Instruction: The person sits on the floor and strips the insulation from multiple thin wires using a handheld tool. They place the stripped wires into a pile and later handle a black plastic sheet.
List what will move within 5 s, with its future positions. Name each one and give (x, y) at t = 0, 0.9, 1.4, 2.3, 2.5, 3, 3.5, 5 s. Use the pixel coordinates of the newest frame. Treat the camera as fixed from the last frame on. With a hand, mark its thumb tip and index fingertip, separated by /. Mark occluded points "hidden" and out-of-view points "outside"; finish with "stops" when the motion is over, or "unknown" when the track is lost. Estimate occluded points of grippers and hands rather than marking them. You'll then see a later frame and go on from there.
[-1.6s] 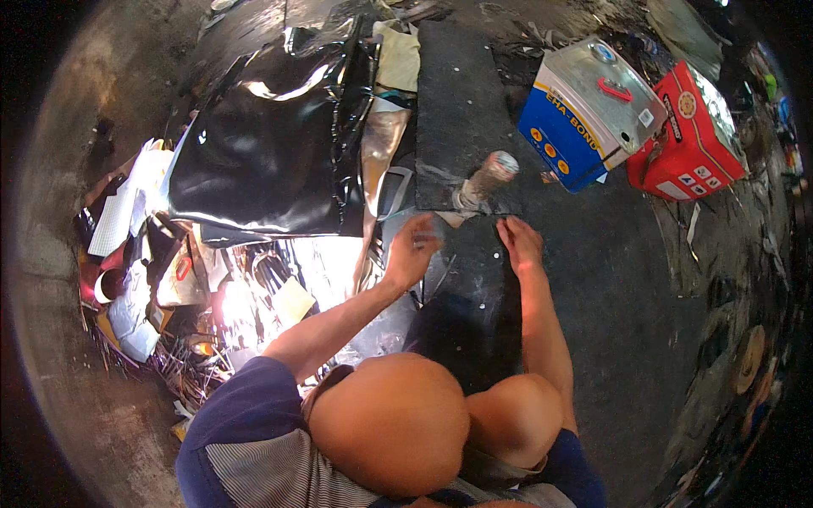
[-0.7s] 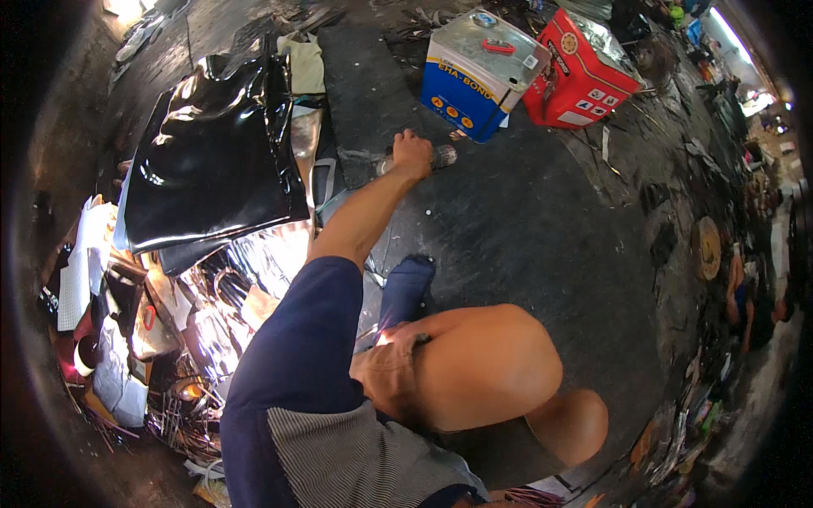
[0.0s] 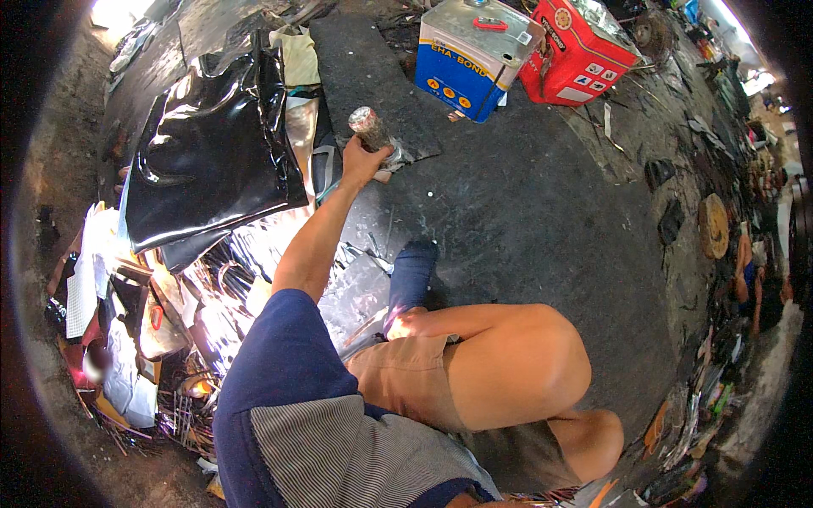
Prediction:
glue-crusted plastic bottle: (373, 135) (394, 134) (401, 135) (408, 130) (403, 122) (409, 137) (414, 139) (420, 141)
small beige rectangular pad: (382, 175) hidden hidden hidden hidden (439, 212) (447, 217) (401, 208)
left hand: (390, 147)/(374, 135) (404, 154)/(385, 138) (418, 151)/(396, 139) (421, 148)/(402, 138) (416, 141)/(400, 133) (417, 154)/(402, 142) (418, 159)/(400, 142) (399, 228)/(386, 201)
right hand: (409, 325)/(402, 326) (407, 333)/(399, 332) (454, 351)/(457, 346) (392, 209)/(411, 180) (381, 192)/(399, 168) (438, 224)/(452, 209) (442, 228)/(460, 215) (413, 169)/(430, 143)

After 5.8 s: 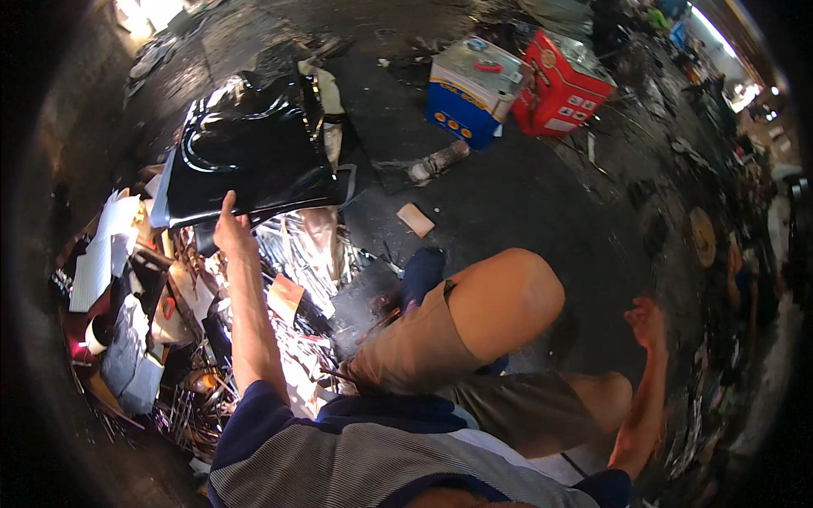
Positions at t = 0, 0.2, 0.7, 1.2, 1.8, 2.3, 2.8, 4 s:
glue-crusted plastic bottle: (440, 161) (440, 161) (440, 161) (440, 161) (440, 161) (427, 138) (416, 155) (436, 164)
glossy black sheet with blue-grey backing: (248, 152) (253, 151) outside (509, 179) (593, 294) (593, 294) (593, 294) (586, 288)
left hand: (233, 191)/(230, 202) (231, 178)/(232, 181) outside unknown
right hand: (628, 315)/(633, 302) (595, 373)/(600, 368) (587, 380)/(590, 381) (713, 289)/(673, 262) (592, 359)/(590, 364) (566, 379)/(567, 380) (564, 373)/(566, 373) (615, 322)/(613, 341)

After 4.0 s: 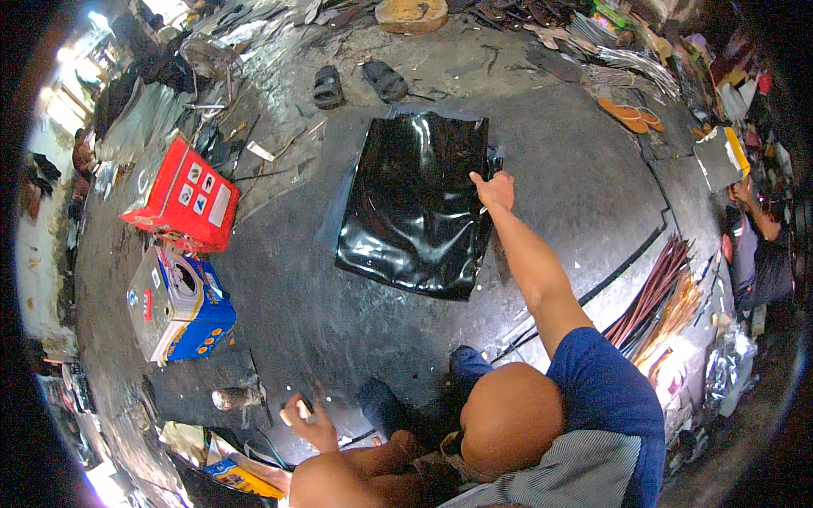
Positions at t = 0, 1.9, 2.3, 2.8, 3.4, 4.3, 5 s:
glossy black sheet with blue-grey backing: (417, 203) (473, 233) (476, 225) (418, 216) (416, 248) (467, 262) (439, 239)
left hand: (314, 404)/(299, 397) (413, 280)/(427, 284) (420, 268)/(432, 276) (342, 242)/(367, 246) (344, 256)/(367, 257) (365, 361)/(349, 354) (337, 218)/(330, 217)
right hand: (469, 176)/(494, 178) (435, 280)/(465, 256) (434, 229)/(467, 208) (454, 130)/(459, 124) (455, 214)/(467, 221) (577, 226)/(588, 217) (514, 135)/(524, 127)

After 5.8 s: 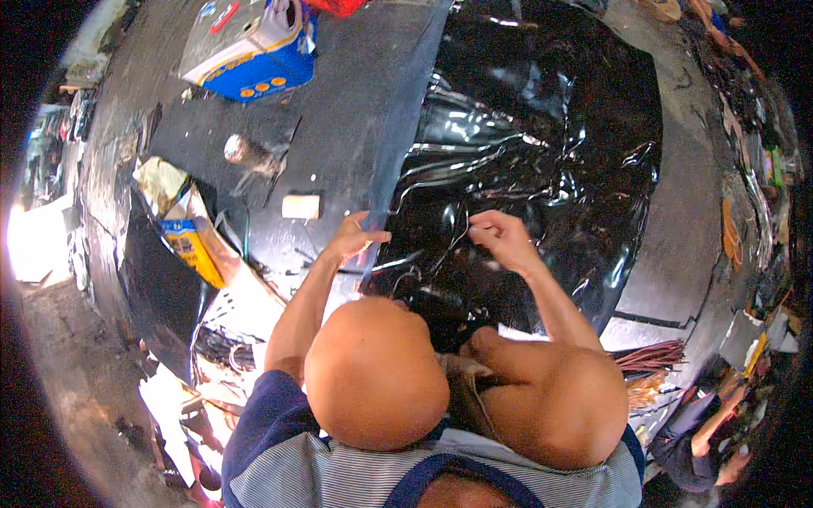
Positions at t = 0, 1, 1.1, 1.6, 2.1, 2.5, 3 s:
glossy black sheet with blue-grey backing: (521, 165) (512, 174) (517, 172) (545, 162) (506, 163) (543, 193) (519, 152)
left hand: (387, 235)/(379, 223) (358, 226)/(359, 233) (374, 221)/(372, 222) (430, 193)/(435, 190) (319, 164)/(322, 174) (323, 185)/(313, 183) (438, 52)/(410, 45)
right hand: (473, 232)/(473, 224) (399, 283)/(413, 258) (394, 283)/(408, 249) (430, 263)/(466, 224) (656, 157)/(657, 169) (686, 297)/(692, 298) (640, 104)/(633, 111)

